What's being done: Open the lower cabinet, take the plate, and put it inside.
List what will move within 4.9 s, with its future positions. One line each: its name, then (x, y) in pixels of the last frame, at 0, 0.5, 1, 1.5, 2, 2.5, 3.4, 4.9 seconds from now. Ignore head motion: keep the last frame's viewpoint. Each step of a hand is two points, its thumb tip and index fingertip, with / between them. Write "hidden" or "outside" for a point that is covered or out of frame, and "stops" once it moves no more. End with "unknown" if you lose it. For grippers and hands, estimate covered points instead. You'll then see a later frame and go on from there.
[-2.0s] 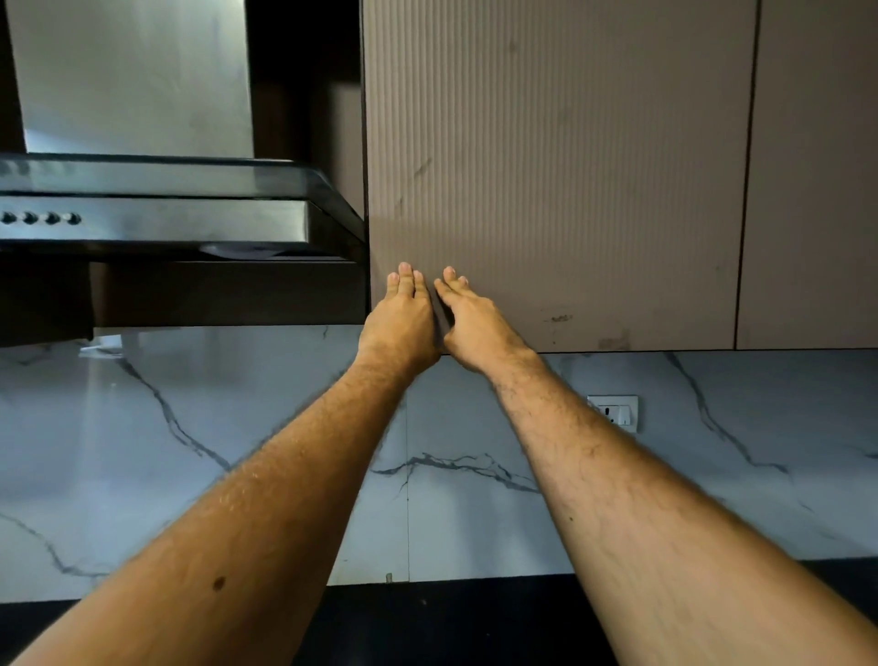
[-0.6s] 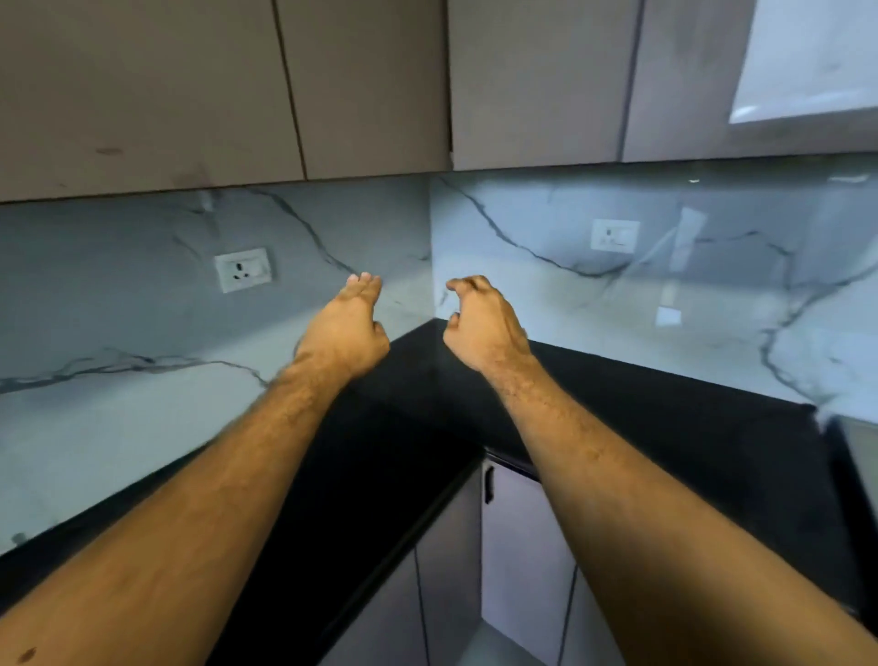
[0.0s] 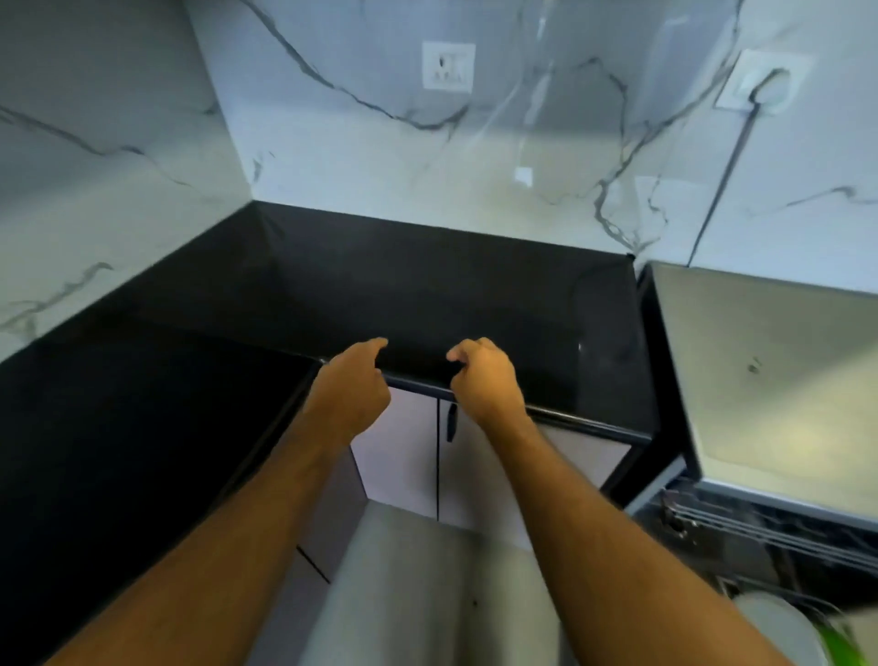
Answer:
pinkish cabinet door with black handle: (508, 481) (508, 481) (506, 470) (533, 542) (620, 607) (639, 622) (631, 587) (631, 587)
tan speckled plate: hidden (653, 616) (653, 616) (653, 616) hidden hidden hidden (685, 617)
dark grey speckled plate: hidden (697, 635) (697, 635) (697, 635) (697, 635) (697, 635) hidden (695, 615)
left hand: (376, 368)/(378, 334) (402, 443)/(412, 419) (398, 455)/(408, 425) (445, 517)/(469, 474) (549, 616)/(575, 562) outside/(631, 635) outside (700, 662)/(678, 644)
right hand: (463, 374)/(451, 353) (445, 449)/(456, 421) (437, 438)/(442, 450) (478, 556)/(494, 586) outside outside outside (723, 654)/(729, 643)

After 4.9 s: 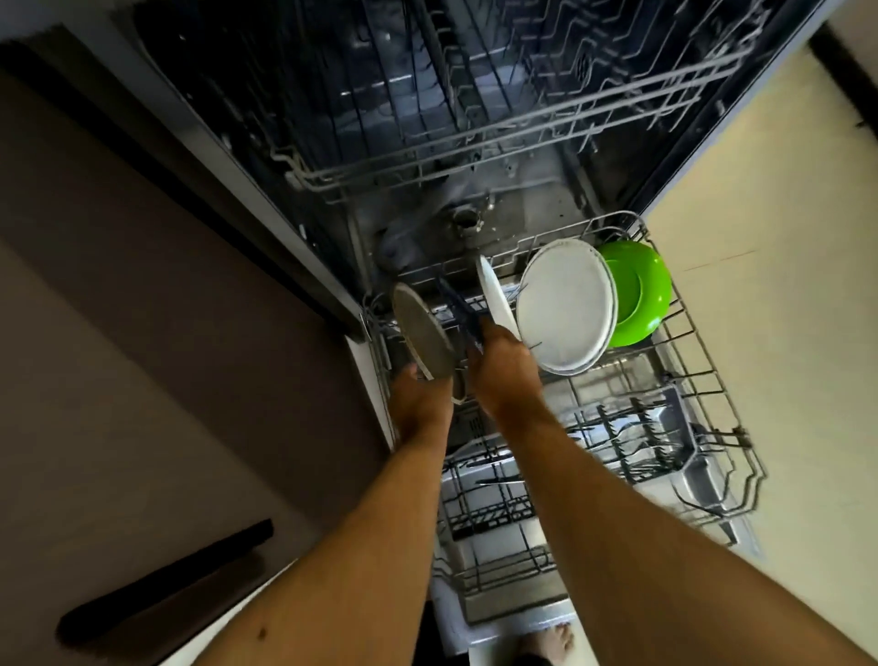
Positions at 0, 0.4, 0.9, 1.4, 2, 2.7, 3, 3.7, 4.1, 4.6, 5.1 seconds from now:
tan speckled plate: (423, 331) (425, 338) (441, 392) (502, 608) hidden hidden hidden outside outside (65, 268) (84, 191)
dark grey speckled plate: (461, 313) (456, 309) (485, 333) (636, 488) hidden hidden outside outside (25, 287) (165, 230) (182, 167)
left hand: (452, 373)/(431, 365) (440, 361)/(431, 367) (443, 434)/(443, 437) outside unknown
right hand: (466, 351)/(478, 330) (463, 352)/(473, 336) (507, 381)/(507, 382) (687, 645)/(666, 595) unknown

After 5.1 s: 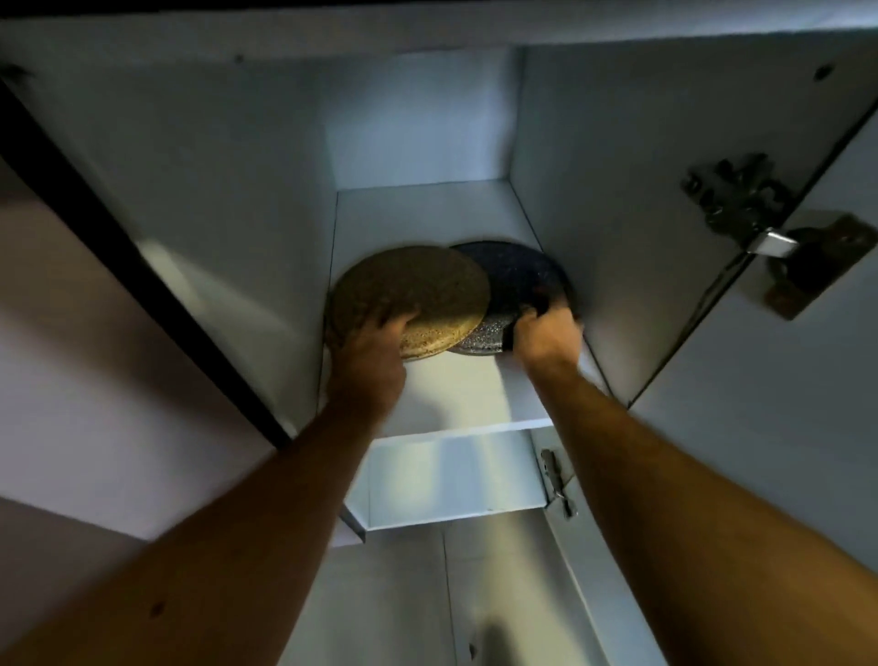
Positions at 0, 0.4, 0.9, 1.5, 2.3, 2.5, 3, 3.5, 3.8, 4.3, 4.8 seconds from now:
tan speckled plate: (409, 301) (408, 274) (406, 266) (404, 252) (407, 247) (416, 229) stops
dark grey speckled plate: (510, 294) (491, 274) (490, 247) (484, 235) (482, 231) (491, 225) stops
left hand: (379, 356)/(409, 310) (397, 319)/(406, 273) (395, 302)/(401, 257) (401, 279)/(420, 259) (396, 283)/(394, 247) (381, 332)/(392, 298) (417, 387)/(428, 326) outside/(624, 595) unknown
right hand: (526, 311)/(547, 290) (460, 313)/(505, 266) (480, 272)/(479, 265) (488, 272)/(483, 269) (490, 280)/(489, 275) (484, 323)/(486, 313) (615, 397)/(589, 336) outside unknown

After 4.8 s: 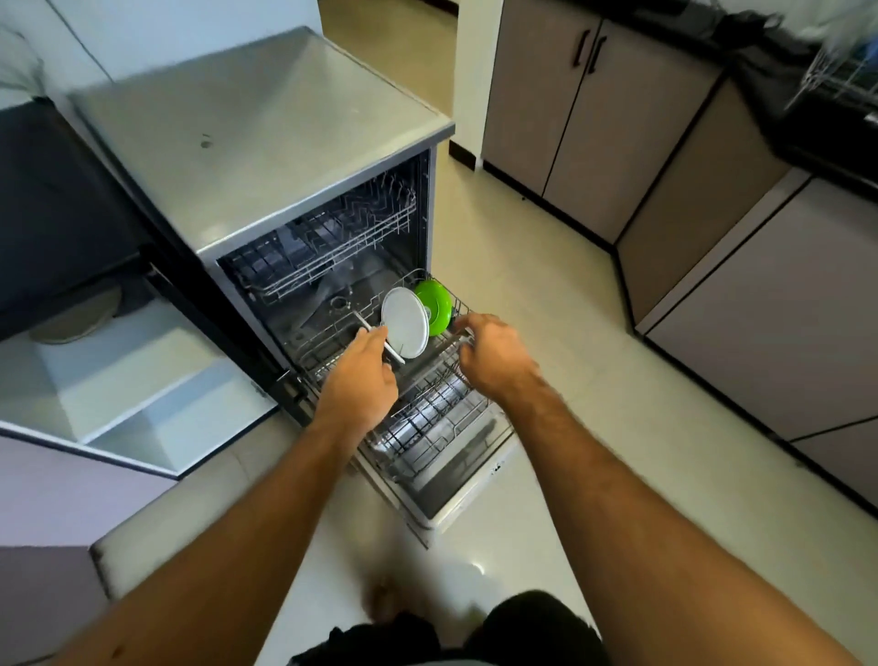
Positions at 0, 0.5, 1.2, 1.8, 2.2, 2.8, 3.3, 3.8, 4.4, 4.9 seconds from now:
white plate: (380, 338) (380, 338) (380, 338) (380, 338) (376, 336) (387, 352) (396, 330) (373, 289) (354, 303) (355, 404)
white double-rimmed plates: (405, 321) (405, 321) (405, 321) (405, 320) (403, 324) (417, 328) (440, 312) (434, 272) (417, 288) (415, 373)
left hand: (386, 364)/(378, 322) (398, 313)/(387, 285) (379, 323)/(372, 307) (380, 342)/(369, 338) (387, 333)/(377, 341) (390, 358)/(384, 360) (387, 323)/(382, 343) (359, 285)/(350, 294) (333, 307)/(327, 309) (338, 434)/(330, 430)
right hand: (464, 346)/(452, 329) (448, 292)/(437, 275) (430, 302)/(421, 293) (420, 322)/(423, 300) (417, 321)/(423, 304) (424, 322)/(425, 326) (449, 298)/(452, 295) (438, 250)/(445, 239) (420, 265)/(437, 244) (426, 360)/(441, 332)

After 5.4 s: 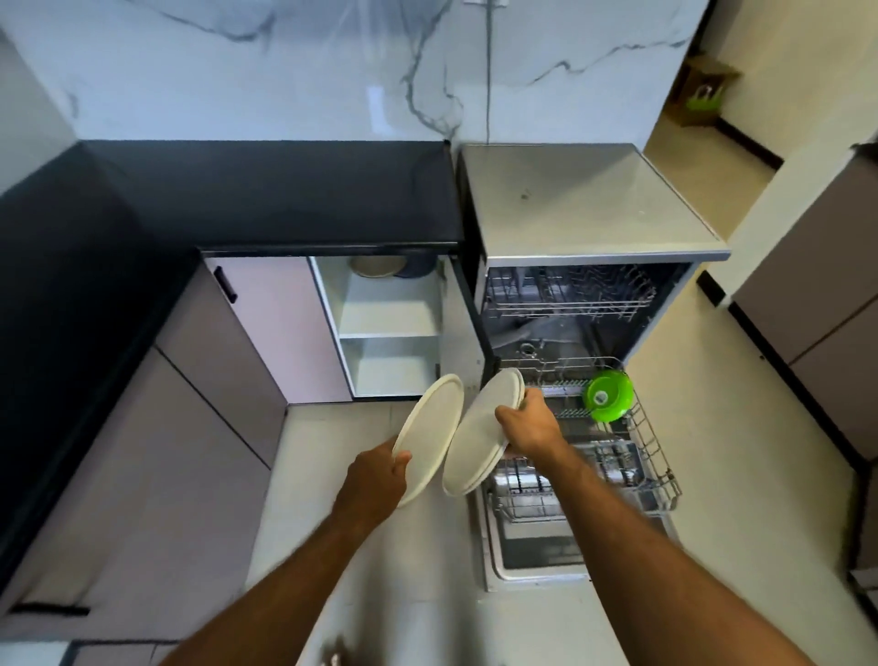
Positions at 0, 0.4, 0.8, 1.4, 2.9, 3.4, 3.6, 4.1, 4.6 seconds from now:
white plate: (428, 437) (320, 387) (322, 333) (350, 301) (371, 297) stops
white double-rimmed plates: (483, 431) (375, 371) (367, 315) (393, 287) (410, 301) stops
left hand: (405, 448)/(404, 444) (288, 402)/(296, 402) (300, 355)/(308, 343) (327, 334)/(348, 298) (371, 326)/(377, 303) (379, 322)/(378, 304) (379, 322)/(378, 304) (378, 320)/(369, 299) (373, 315)/(371, 306)
right hand: (501, 413)/(515, 398) (390, 356)/(409, 344) (384, 305)/(397, 298) (399, 288)/(411, 284) (415, 322)/(421, 310) (413, 311)/(423, 320) (413, 316)/(421, 324) (413, 320)/(421, 319) (406, 317)/(409, 312)

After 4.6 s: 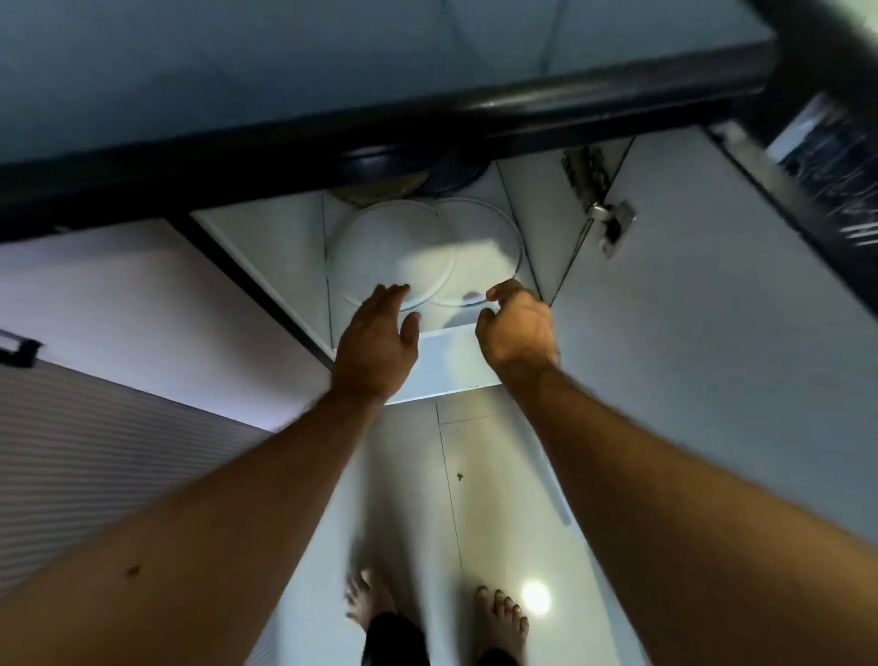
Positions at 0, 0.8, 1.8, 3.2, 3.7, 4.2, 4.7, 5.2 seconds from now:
bright green plate: (857, 372) (857, 372) (857, 372) (857, 372) (857, 372) (857, 372) (857, 372) outside
left hand: (413, 315)/(401, 288) outside/(279, 565) unknown
right hand: (494, 308)/(494, 291) outside/(637, 593) unknown

